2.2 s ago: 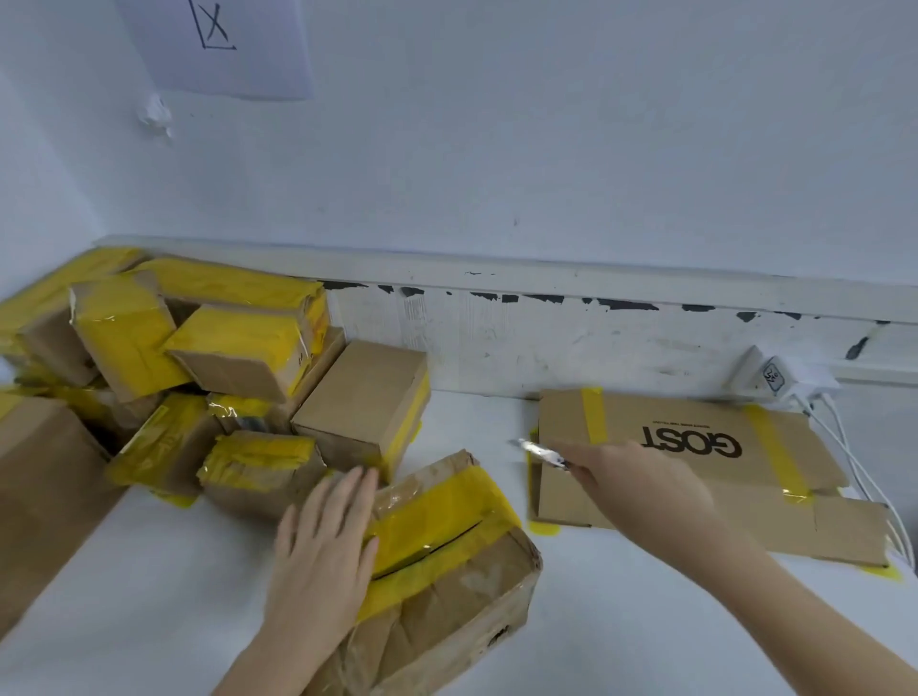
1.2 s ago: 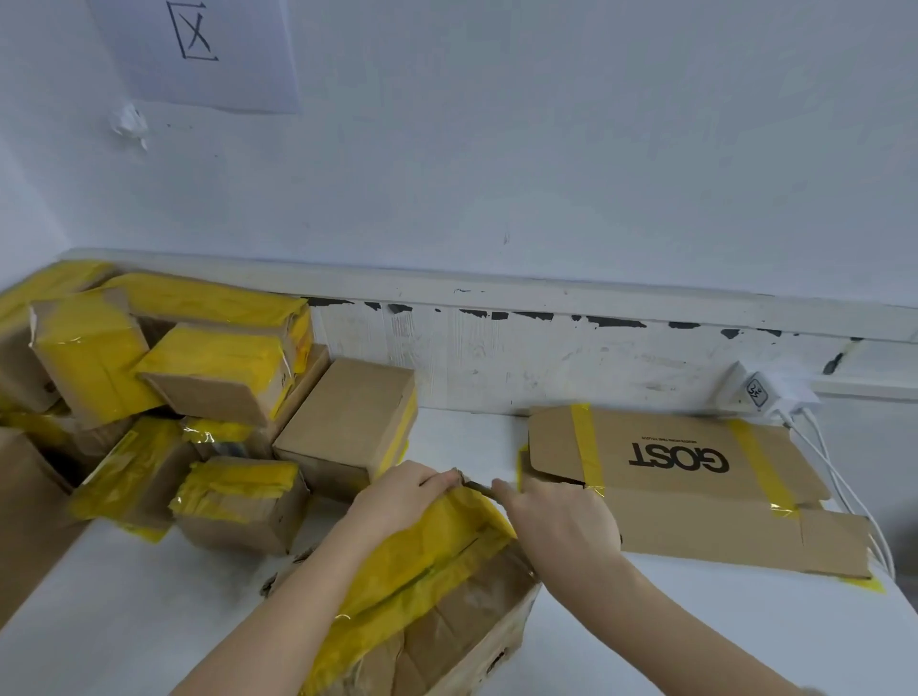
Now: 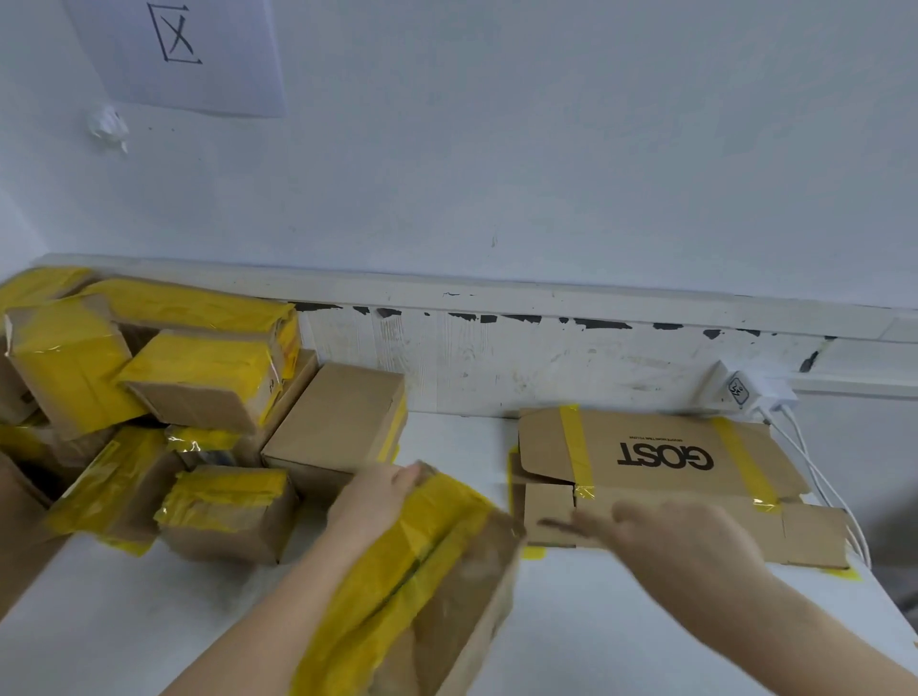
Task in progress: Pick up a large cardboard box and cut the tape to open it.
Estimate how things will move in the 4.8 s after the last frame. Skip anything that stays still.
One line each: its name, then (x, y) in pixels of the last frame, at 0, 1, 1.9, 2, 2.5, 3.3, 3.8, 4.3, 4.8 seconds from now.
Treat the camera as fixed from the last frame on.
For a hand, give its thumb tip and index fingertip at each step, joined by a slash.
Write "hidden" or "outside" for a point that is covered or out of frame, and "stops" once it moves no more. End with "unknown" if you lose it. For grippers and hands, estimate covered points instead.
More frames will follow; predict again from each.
large worn cardboard box with yellow tape and white label: (413, 588) (399, 580) (403, 579) (401, 577) (393, 584) (413, 592) (414, 597) (402, 605) (405, 598)
black and silver utility knife: (564, 528) (527, 463) (515, 537) (520, 554) (539, 597) (527, 595) (545, 629) stops
left hand: (420, 456)/(411, 500) (375, 534)/(390, 470) (420, 554)/(401, 479) (422, 551)/(404, 480) (415, 550)/(405, 498) (428, 555)/(358, 462) (411, 560)/(357, 461) (384, 533)/(398, 505) (311, 547)/(300, 464)
right hand: (628, 519)/(556, 482) (522, 474)/(509, 438) (529, 539)/(506, 514) (534, 557)/(509, 526) (552, 600)/(517, 567) (564, 639)/(547, 627) (430, 557)/(445, 517) (402, 658)/(450, 561) (486, 552)/(467, 464)

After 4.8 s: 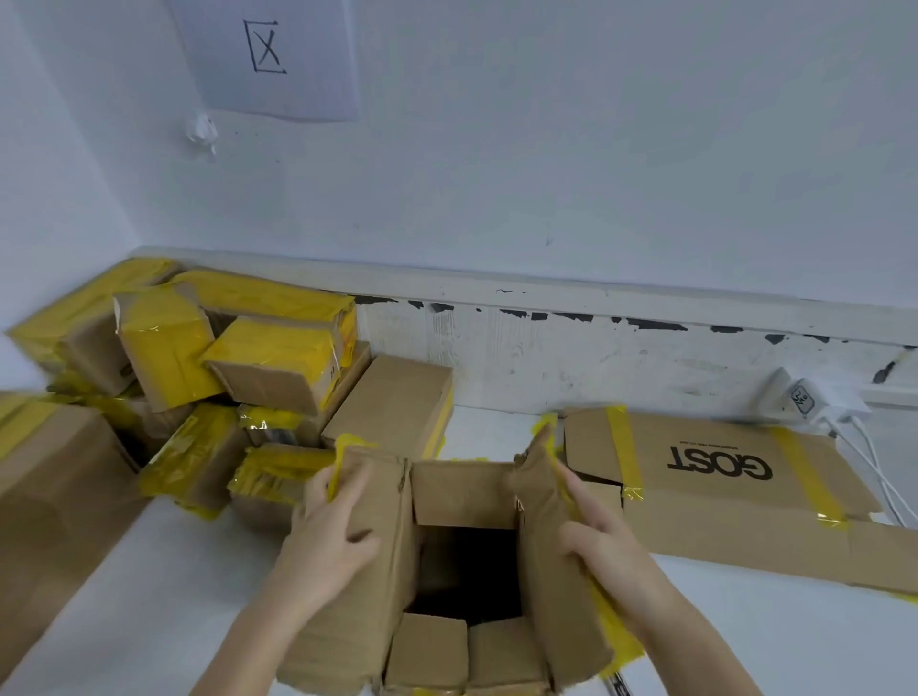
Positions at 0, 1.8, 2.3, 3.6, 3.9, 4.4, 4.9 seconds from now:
large worn cardboard box with yellow tape and white label: (462, 574) (457, 568) (456, 568) (443, 587) (453, 581) (447, 585) (451, 591)
black and silver utility knife: (617, 683) (617, 683) (617, 683) hidden hidden (554, 594) (632, 558)
left hand: (374, 521)/(364, 443) (370, 563)/(369, 508) (414, 483)/(378, 436) (380, 488)/(385, 479) (378, 488)/(383, 480) (355, 545)/(343, 525) (431, 532)/(432, 500)
right hand: (543, 536)/(524, 452) (564, 615)/(512, 588) (587, 610)/(599, 582) (447, 502)/(416, 476) (508, 560)/(484, 610) (672, 666)/(577, 616) (658, 569)/(611, 513)

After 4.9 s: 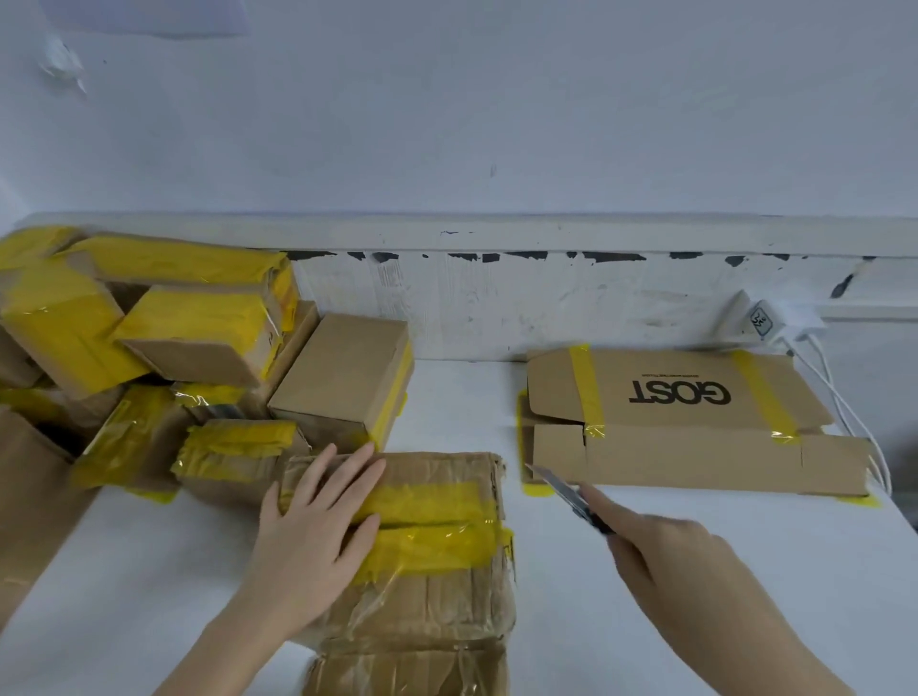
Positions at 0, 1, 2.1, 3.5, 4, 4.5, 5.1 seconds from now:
large worn cardboard box with yellow tape and white label: (404, 552) (412, 551) (370, 574) (438, 551) stops
black and silver utility knife: (579, 504) (536, 552) (407, 449) (577, 516) (586, 553) (638, 571) hidden
left hand: (377, 498)/(381, 464) (382, 517)/(375, 479) outside/(389, 557) (466, 567)/(430, 498) (468, 562)/(431, 504) (455, 600)/(446, 502) (459, 612)/(453, 496)
right hand: (605, 512)/(558, 461) (587, 585)/(528, 510) (388, 468)/(386, 458) (594, 518)/(575, 489) (598, 556)/(574, 516) (633, 583)/(635, 523) (549, 654)/(545, 585)

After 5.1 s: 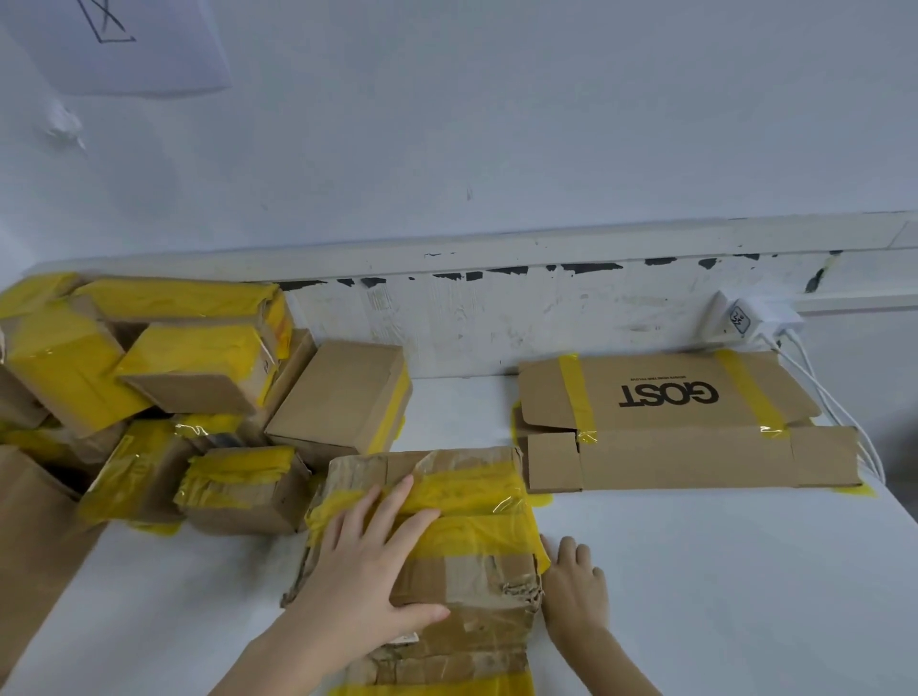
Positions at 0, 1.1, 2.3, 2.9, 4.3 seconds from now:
large worn cardboard box with yellow tape and white label: (426, 563) (432, 547) (423, 519) (433, 527) (417, 512)
left hand: (454, 618)/(445, 505) (464, 611)/(443, 536) (442, 634)/(440, 556) (398, 657)/(384, 564) (357, 584)/(281, 580)
right hand: (555, 664)/(548, 595) (490, 545)/(447, 476) (460, 407)/(479, 376) (482, 446)/(408, 434) (530, 474)/(571, 393)

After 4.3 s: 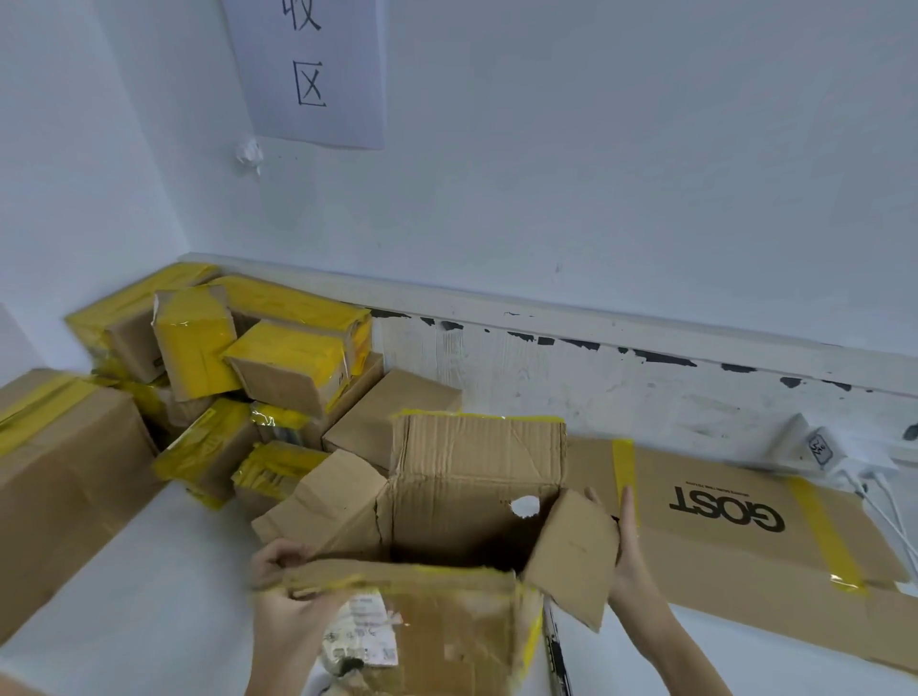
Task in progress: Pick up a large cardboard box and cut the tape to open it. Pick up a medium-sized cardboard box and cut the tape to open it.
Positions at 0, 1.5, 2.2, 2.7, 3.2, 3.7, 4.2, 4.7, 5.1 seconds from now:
large worn cardboard box with yellow tape and white label: (445, 552) (408, 485) (421, 494) (609, 556) (718, 548) (702, 543) (708, 548) (717, 555) (717, 555)
medium plain cardboard box with yellow tape strip: (384, 412) (384, 412) (384, 412) (384, 412) (384, 412) (384, 412) (384, 412) (406, 449) (419, 418)
left hand: (373, 608)/(308, 579) (299, 518)/(316, 526) (317, 518)/(332, 517) (513, 537)/(513, 519) (635, 525)/(633, 489) (671, 582)/(640, 531) unknown
right hand: (564, 548)/(622, 477) (518, 508)/(479, 519) (655, 467)/(664, 448) (716, 599)/(749, 583) (815, 601)/(884, 602) (720, 531)/(748, 514) unknown

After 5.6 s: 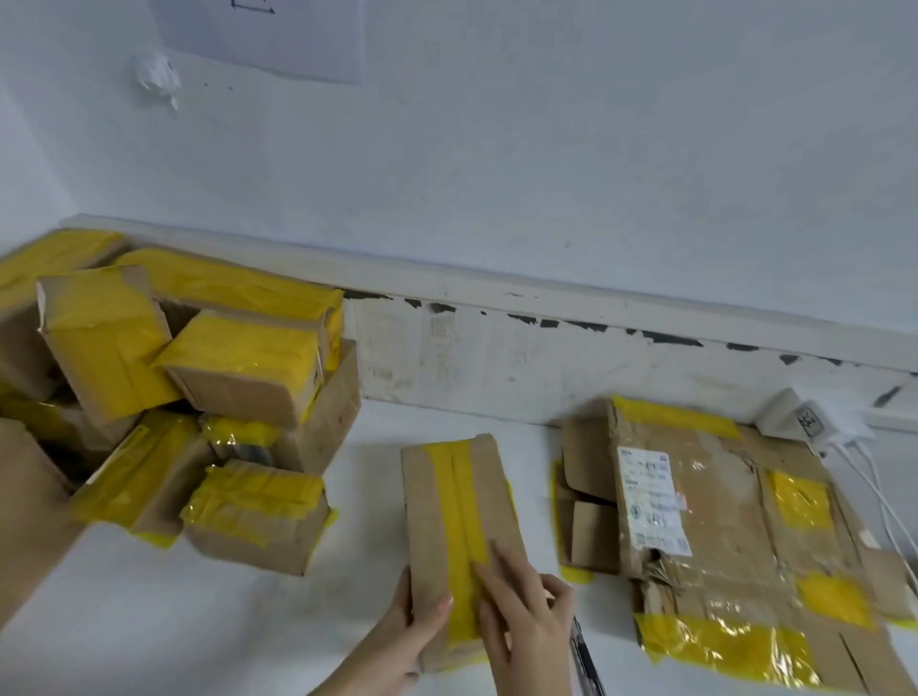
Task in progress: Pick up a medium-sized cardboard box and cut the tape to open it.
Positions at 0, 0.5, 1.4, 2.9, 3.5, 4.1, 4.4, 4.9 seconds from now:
black and silver utility knife: (585, 659) (583, 652) (593, 570) hidden (531, 641) (599, 608) (569, 560) (563, 589)
medium plain cardboard box with yellow tape strip: (462, 545) (473, 550) (477, 562) (480, 567) (471, 565) (435, 571) stops
left hand: (445, 567)/(434, 540) (453, 607)/(441, 524) (416, 474)/(400, 447) (410, 461)/(412, 470) (404, 461)/(398, 454) (460, 532)/(452, 495) (463, 540)/(449, 501) (458, 549)/(454, 494)
right hand: (483, 579)/(473, 557) outside/(592, 694) (571, 563)/(558, 568) (519, 548)/(483, 540) (572, 692)/outside (607, 619)/(582, 575) (582, 571)/(558, 550) (577, 599)/(555, 573)

